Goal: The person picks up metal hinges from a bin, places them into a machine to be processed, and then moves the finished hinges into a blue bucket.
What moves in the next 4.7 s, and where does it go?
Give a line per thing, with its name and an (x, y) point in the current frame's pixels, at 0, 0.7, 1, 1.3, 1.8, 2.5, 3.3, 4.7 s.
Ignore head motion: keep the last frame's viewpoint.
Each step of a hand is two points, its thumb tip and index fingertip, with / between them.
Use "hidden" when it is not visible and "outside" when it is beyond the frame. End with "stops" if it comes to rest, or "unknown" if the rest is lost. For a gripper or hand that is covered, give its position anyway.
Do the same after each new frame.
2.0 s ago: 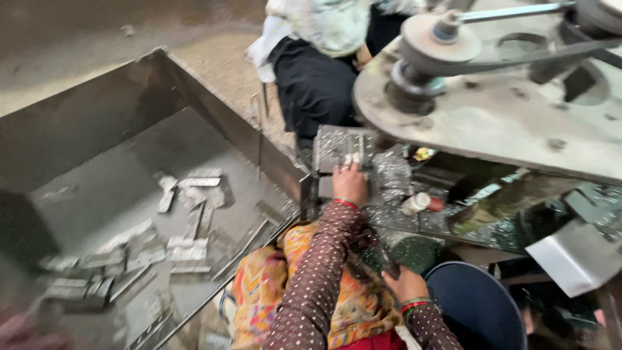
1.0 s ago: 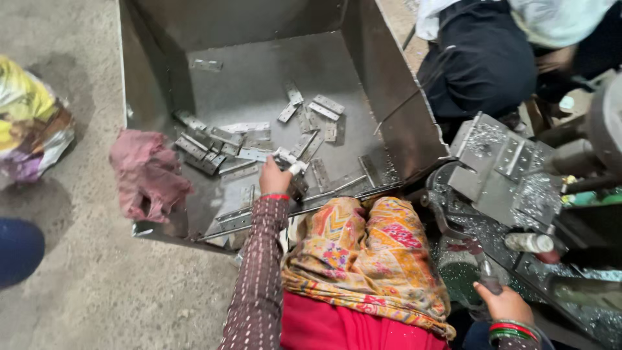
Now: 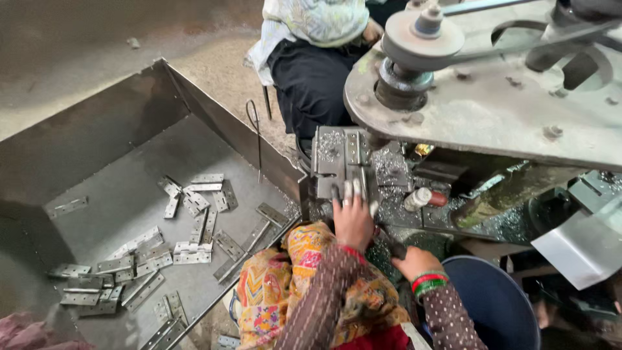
steel hinge: (358, 182) (356, 170) (354, 161) (352, 156) (352, 148) (366, 199) (364, 182) (354, 166)
machine lever handle: (395, 247) (398, 251) (393, 263) (397, 252) (396, 251) (396, 248) (395, 250) (390, 269)
left hand: (367, 211)/(362, 202) (364, 189)/(359, 185) (360, 187)/(358, 183) (356, 176)/(355, 171) (355, 174)/(355, 174) (369, 224)/(368, 210) (369, 203)/(360, 190) (359, 187)/(355, 183)
right hand: (393, 261)/(406, 259) (394, 265)/(404, 265) (387, 268)/(402, 267) (393, 266)/(407, 266) (391, 263)/(403, 263) (392, 262)/(406, 260) (392, 266)/(405, 261) (385, 268)/(400, 272)

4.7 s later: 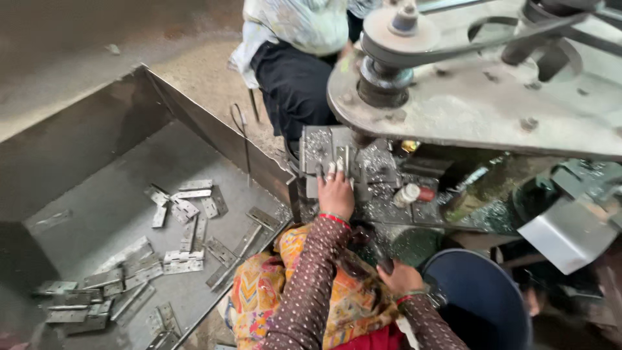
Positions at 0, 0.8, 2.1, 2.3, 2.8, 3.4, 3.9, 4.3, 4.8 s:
steel hinge: (344, 161) (343, 139) stops
steel hinge: (221, 252) (221, 252) (206, 234) (214, 228) (214, 218) (245, 206) (349, 181) (346, 172) (346, 163)
machine lever handle: (384, 262) (390, 238) (399, 233) (400, 234) (401, 234) (392, 241) (390, 245) (387, 243) (386, 254)
left hand: (350, 182)/(346, 178) (350, 170)/(349, 168) (214, 238)/(215, 231) (218, 232)/(223, 225) (219, 226)/(225, 220) (241, 222)/(246, 208) (360, 198)/(344, 179) (352, 189)/(347, 179) (354, 183)/(348, 175)
right hand: (379, 261)/(394, 264) (386, 251)/(401, 249) (395, 246)/(409, 245) (395, 246)/(409, 243) (396, 245)/(409, 244) (387, 252)/(401, 249) (387, 256)/(401, 255) (384, 255)/(398, 253) (383, 259)/(396, 257)

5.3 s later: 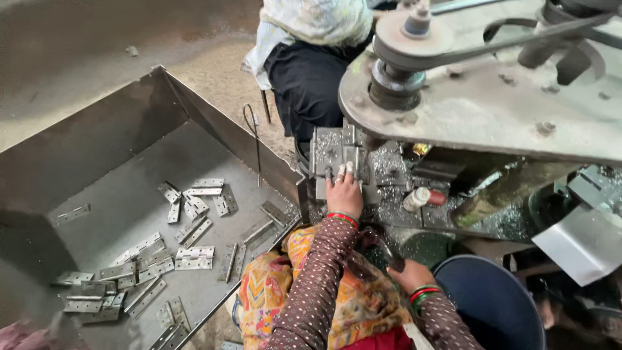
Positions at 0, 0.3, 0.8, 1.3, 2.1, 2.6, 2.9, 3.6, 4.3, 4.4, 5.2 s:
steel hinge: (352, 161) (354, 158) (354, 154) (351, 147) (362, 201) (346, 179) (354, 181) (361, 182) (355, 168) (355, 172) (355, 163)
left hand: (356, 186)/(354, 183) (356, 179)/(354, 177) (357, 181)/(355, 181) (355, 174)/(354, 174) (369, 212)/(371, 201) (367, 205)/(343, 188) (350, 193)/(339, 181) (365, 205)/(361, 196) (361, 190)/(359, 184) (361, 195)/(358, 190) (359, 185)/(356, 183)

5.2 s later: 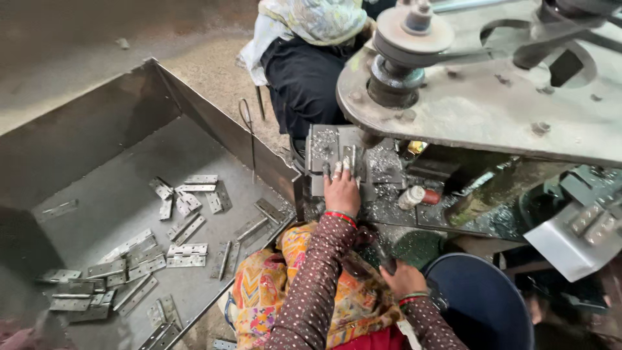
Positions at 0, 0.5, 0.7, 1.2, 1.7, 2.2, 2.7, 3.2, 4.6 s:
steel hinge: (351, 160) (348, 152) (349, 153) (357, 143) (357, 143) (357, 143) (357, 143) (357, 143) hidden
steel hinge: (186, 227) (186, 227) (186, 227) (186, 227) (193, 222) (207, 215) (336, 170) (365, 176) (361, 165)
machine lever handle: (387, 261) (385, 262) (389, 253) (391, 255) (419, 242) (413, 239) (402, 249) stops
left hand: (355, 182)/(351, 181) (352, 179)/(350, 178) (353, 182)/(351, 181) (341, 196)/(338, 189) (197, 226)/(185, 217) (208, 227)/(208, 226) (342, 196)/(342, 188) (375, 197)/(360, 191) (363, 186)/(359, 178)
right hand: (382, 266)/(396, 270) (380, 270)/(394, 271) (384, 259)/(396, 260) (383, 262)/(404, 264) (407, 256)/(416, 257) (405, 248)/(417, 247) (395, 259)/(408, 259) (395, 262)/(409, 261) (393, 263)/(407, 264)

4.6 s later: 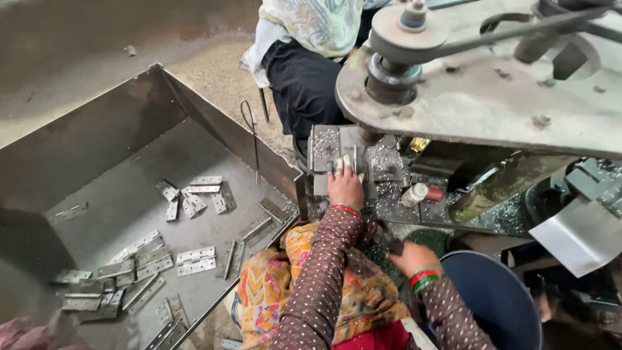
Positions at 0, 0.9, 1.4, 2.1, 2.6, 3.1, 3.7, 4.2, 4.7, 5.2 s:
steel hinge: (353, 160) (349, 146) (349, 150) (353, 168) (354, 159) (381, 203) (355, 176) (353, 168) (351, 160) (352, 152)
left hand: (356, 182)/(352, 174) (353, 176)/(351, 174) (355, 180)/(353, 179) (376, 204)/(354, 193) (370, 189)/(354, 182) (367, 217)/(368, 202) (350, 202)/(340, 185) (358, 191)/(353, 185) (355, 182)/(354, 181) (353, 176)/(352, 174)

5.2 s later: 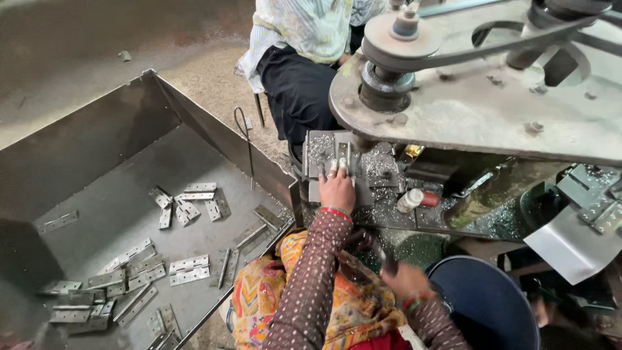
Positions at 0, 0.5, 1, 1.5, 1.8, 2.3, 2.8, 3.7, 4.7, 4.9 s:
machine lever handle: (388, 262) (384, 264) (409, 245) stops
yellow patterned cloth: (311, 294) (311, 294) (311, 294) (313, 287) (306, 284) (321, 299) (336, 304) (322, 305) (284, 311) (283, 318)
left hand: (349, 181)/(347, 179) (347, 174)/(346, 171) (282, 281)/(282, 263) (270, 326)/(266, 309) (272, 339)/(270, 319) outside outside outside outside outside
right hand: (383, 272)/(395, 273) (382, 271)/(395, 272) (437, 253)/(412, 257) (400, 325)/(401, 299) (395, 314)/(392, 294) (422, 294)/(419, 285) (474, 301)/(471, 298) (446, 310)/(445, 306) (335, 211)/(335, 210) (344, 221)/(344, 217)

